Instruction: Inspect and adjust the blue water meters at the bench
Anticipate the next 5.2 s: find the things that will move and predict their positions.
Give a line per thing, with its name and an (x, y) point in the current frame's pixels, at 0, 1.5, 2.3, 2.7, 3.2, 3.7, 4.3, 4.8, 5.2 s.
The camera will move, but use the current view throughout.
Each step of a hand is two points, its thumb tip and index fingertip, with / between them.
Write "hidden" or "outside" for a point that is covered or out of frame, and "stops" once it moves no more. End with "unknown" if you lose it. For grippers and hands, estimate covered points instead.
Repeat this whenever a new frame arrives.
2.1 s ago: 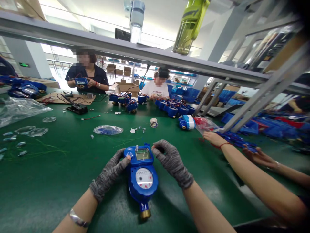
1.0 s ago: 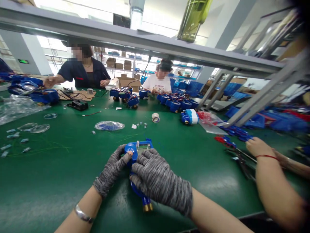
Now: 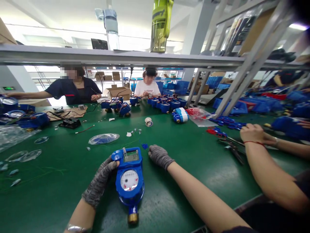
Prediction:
blue water meter with brass fittings: (129, 176) (129, 176) (131, 175) (131, 173) (133, 171) (134, 173) (133, 174) (134, 172) (133, 177)
left hand: (118, 160)/(122, 150) (119, 159)/(123, 151) (122, 158)/(124, 149) (124, 192)/(120, 158) (126, 182)/(122, 162) (125, 184)/(125, 162) (121, 175)/(123, 164) (120, 173)/(122, 161) (121, 173)/(122, 161)
right hand: (149, 150)/(149, 151) (145, 158)/(144, 158) (141, 158)/(140, 156) (149, 164)/(150, 163) (154, 149)/(153, 147) (149, 146)/(150, 147) (153, 146)/(152, 146) (150, 149)/(149, 149) (154, 165)/(152, 164)

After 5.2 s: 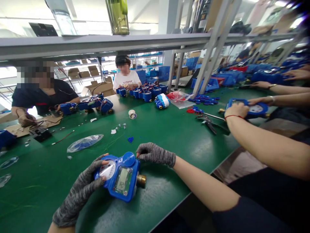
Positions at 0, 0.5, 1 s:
blue water meter with brass fittings: (118, 175) (119, 170) (120, 168)
left hand: (103, 176)/(104, 163) (104, 168)/(104, 158) (104, 167)/(105, 157)
right hand: (139, 158)/(138, 156) (141, 157)/(138, 156) (144, 162)/(140, 161)

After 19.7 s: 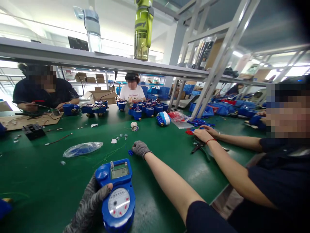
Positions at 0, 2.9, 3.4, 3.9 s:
right hand: (133, 149)/(133, 149) (142, 162)/(142, 160) stops

